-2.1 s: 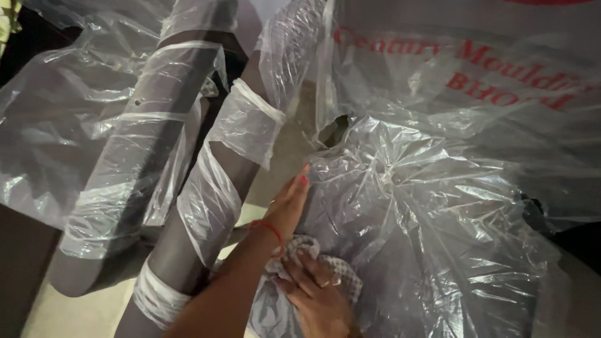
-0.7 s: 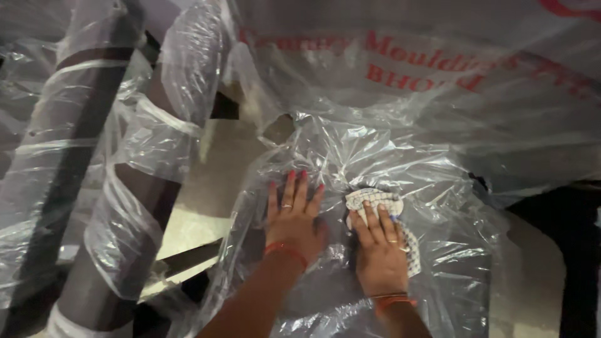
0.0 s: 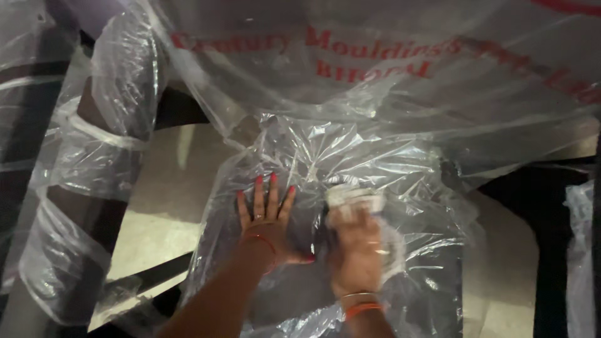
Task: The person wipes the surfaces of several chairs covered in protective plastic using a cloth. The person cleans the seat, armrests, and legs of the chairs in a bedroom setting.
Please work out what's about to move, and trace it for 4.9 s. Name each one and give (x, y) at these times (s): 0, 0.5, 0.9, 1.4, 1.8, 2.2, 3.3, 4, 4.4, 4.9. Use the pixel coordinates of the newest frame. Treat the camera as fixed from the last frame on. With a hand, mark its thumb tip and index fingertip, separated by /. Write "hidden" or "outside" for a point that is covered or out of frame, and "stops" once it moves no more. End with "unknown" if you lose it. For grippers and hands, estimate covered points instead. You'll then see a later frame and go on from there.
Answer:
white and blue checkered cloth: (364, 223) (432, 223) (379, 228) (411, 253) (394, 255) (390, 264) (271, 229) (238, 330) (216, 330) outside
left hand: (312, 265)/(289, 186) (307, 270)/(290, 185) (309, 269)/(292, 186) (310, 269)/(292, 184) (310, 266)/(292, 183) (309, 263)/(292, 185) (222, 235)/(229, 211) (230, 243)/(203, 196) (233, 263)/(204, 196) (235, 264)/(208, 197)
right hand: (341, 243)/(340, 211) (412, 248)/(408, 206) (364, 266)/(360, 223) (396, 281)/(387, 238) (369, 289)/(370, 245) (366, 294)/(359, 252) (271, 258)/(252, 236) outside outside outside

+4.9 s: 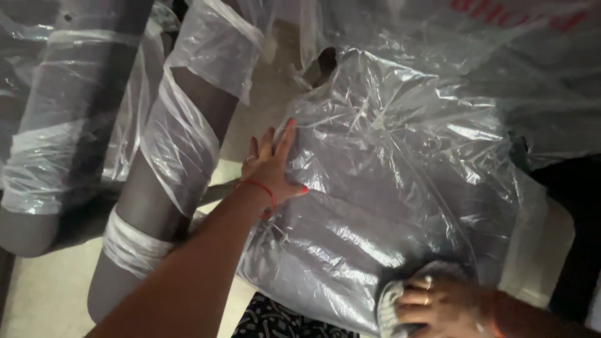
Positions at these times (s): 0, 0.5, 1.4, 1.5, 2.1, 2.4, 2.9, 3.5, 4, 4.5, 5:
white and blue checkered cloth: (409, 297) (367, 281) (421, 183) (380, 181) (449, 195) (437, 182) (374, 167) (322, 125) (329, 112) (394, 74) hidden
left hand: (305, 193)/(290, 121) (304, 192)/(289, 120) (304, 192)/(286, 118) (304, 195)/(285, 120) (300, 196)/(283, 121) (301, 193)/(283, 120) (292, 179)/(283, 123) (296, 137)/(289, 112) (317, 128)/(309, 99) outside/(270, 4) unknown
right hand: outside/(402, 330) (381, 321)/(364, 313) (413, 210)/(400, 192) (375, 208)/(364, 190) (431, 208)/(431, 187) (432, 191)/(427, 171) (379, 198)/(357, 167) (314, 158)/(302, 132) (338, 130)/(332, 102) (400, 60)/(413, 30) unknown

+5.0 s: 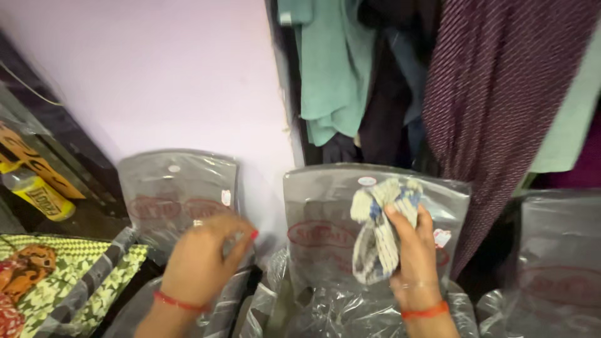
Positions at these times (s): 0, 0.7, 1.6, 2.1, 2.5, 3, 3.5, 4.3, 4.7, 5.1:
white and blue checkered cloth: (381, 225) hidden hidden outside (476, 102) (455, 112) (377, 110) (329, 121) (313, 164) (314, 187)

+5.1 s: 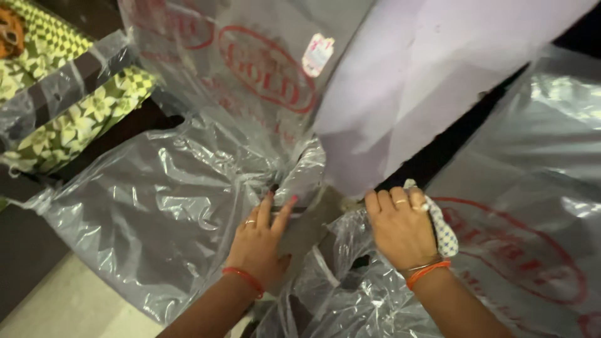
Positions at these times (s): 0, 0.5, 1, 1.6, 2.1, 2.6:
white and blue checkered cloth: (428, 218) (373, 230) (343, 228) (344, 237) (336, 239) (307, 263)
left hand: (289, 257)/(293, 193) (275, 273)/(280, 211) (263, 275)/(259, 211) (266, 264)/(256, 203) stops
right hand: (374, 213)/(374, 192) (326, 222)/(332, 217) (304, 247)/(303, 235) (302, 239)/(297, 230) (313, 235)/(302, 221) (284, 285)/(276, 271)

